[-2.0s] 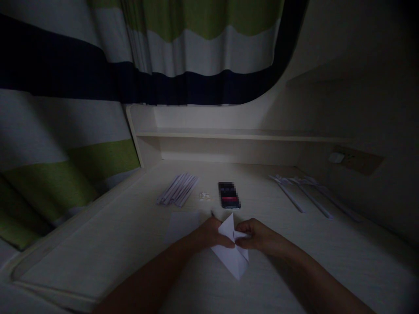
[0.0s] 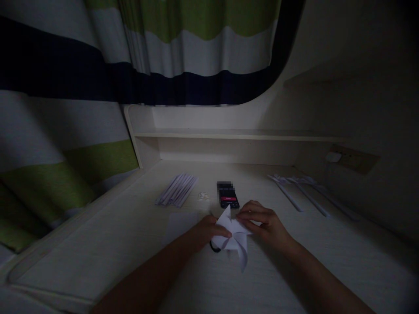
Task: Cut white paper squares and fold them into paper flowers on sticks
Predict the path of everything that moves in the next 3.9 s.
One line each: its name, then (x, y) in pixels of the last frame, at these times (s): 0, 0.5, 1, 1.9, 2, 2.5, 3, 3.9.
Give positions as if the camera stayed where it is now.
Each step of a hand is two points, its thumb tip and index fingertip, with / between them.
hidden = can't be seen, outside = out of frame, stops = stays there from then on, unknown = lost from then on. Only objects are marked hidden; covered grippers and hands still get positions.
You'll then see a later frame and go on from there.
white folded paper pinwheel flower: (232, 235) (230, 235) (230, 235) (229, 232) (230, 235) (229, 243) (235, 212) (234, 220)
left hand: (231, 237)/(232, 234) (230, 236)/(230, 232) (229, 236)/(231, 231) (228, 234)/(230, 230) (229, 237)/(229, 234) (230, 245)/(230, 241) (229, 216)/(232, 213) (230, 225)/(230, 227)
right hand: (241, 222)/(234, 221) (240, 232)/(229, 228) (237, 233)/(231, 236) (238, 231)/(231, 231) (235, 228)/(234, 225) (232, 247)/(223, 243) (236, 216)/(237, 217) (250, 203)/(246, 203)

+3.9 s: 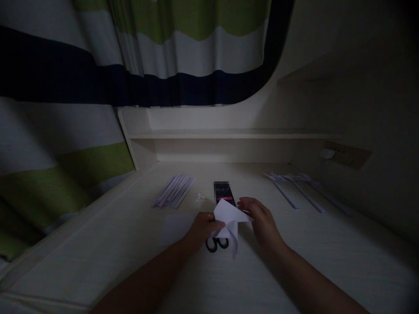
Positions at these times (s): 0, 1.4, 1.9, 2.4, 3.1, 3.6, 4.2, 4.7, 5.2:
white folded paper pinwheel flower: (229, 220) (225, 233) (225, 232) (225, 222) (207, 202) (198, 199) (204, 202) stops
black-handled scissors: (213, 233) (213, 233) (213, 233) (213, 233) (213, 233) (216, 232) (222, 239) (227, 237) (230, 225)
left hand: (225, 225)/(225, 227) (224, 233)/(224, 233) (225, 232)/(226, 230) (222, 223)/(224, 224) (205, 203)/(206, 206) (198, 201)/(196, 207) (203, 204)/(202, 205) stops
right hand: (244, 202)/(241, 202) (232, 234)/(225, 236) (234, 233)/(224, 236) (229, 217)/(230, 213) (236, 206)/(234, 208) (220, 244)/(214, 238) (232, 241)/(224, 236) (237, 236)/(226, 228) (229, 226)/(229, 218)

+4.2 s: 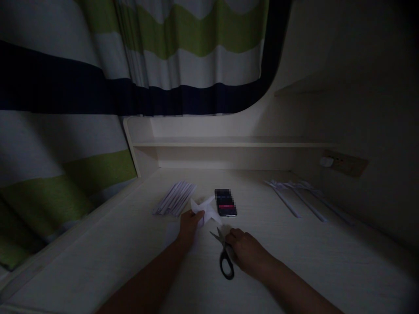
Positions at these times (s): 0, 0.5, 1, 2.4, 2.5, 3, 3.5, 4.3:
white folded paper pinwheel flower: (206, 210) (206, 210) (206, 210) (219, 222) (219, 222) (220, 225) (220, 223) (222, 231)
black-handled scissors: (225, 249) (229, 247) (233, 235) (240, 234) (237, 237) (238, 244) (242, 239) (243, 253)
left hand: (205, 212)/(204, 213) (205, 212)/(204, 214) (205, 212)/(205, 214) (217, 224)/(219, 228) (218, 225)/(219, 229) (218, 227)/(219, 231) (219, 226)/(220, 231) (217, 233)/(215, 238)
right hand: (235, 251)/(226, 246) (240, 245)/(228, 237) (231, 235)/(232, 227) (230, 231)/(229, 235) (230, 236)/(225, 237) (233, 245)/(225, 241) (231, 235)/(230, 242) (231, 251)/(232, 250)

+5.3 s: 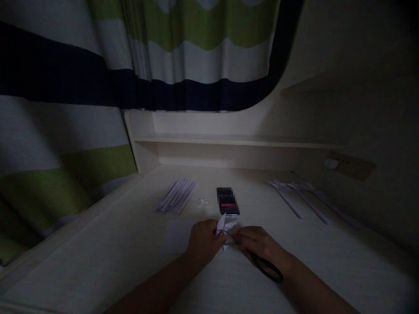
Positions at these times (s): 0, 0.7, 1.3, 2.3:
white folded paper pinwheel flower: (225, 230) (226, 221) (223, 232) (225, 231)
black-handled scissors: (251, 255) (245, 242) (250, 261) (250, 259)
left hand: (221, 233)/(220, 238) (220, 227)/(220, 230) (219, 233)/(220, 239) (222, 232)/(223, 239)
right hand: (238, 248)/(236, 252) (234, 226)/(235, 239) (235, 250)/(232, 254) (236, 247)/(236, 255)

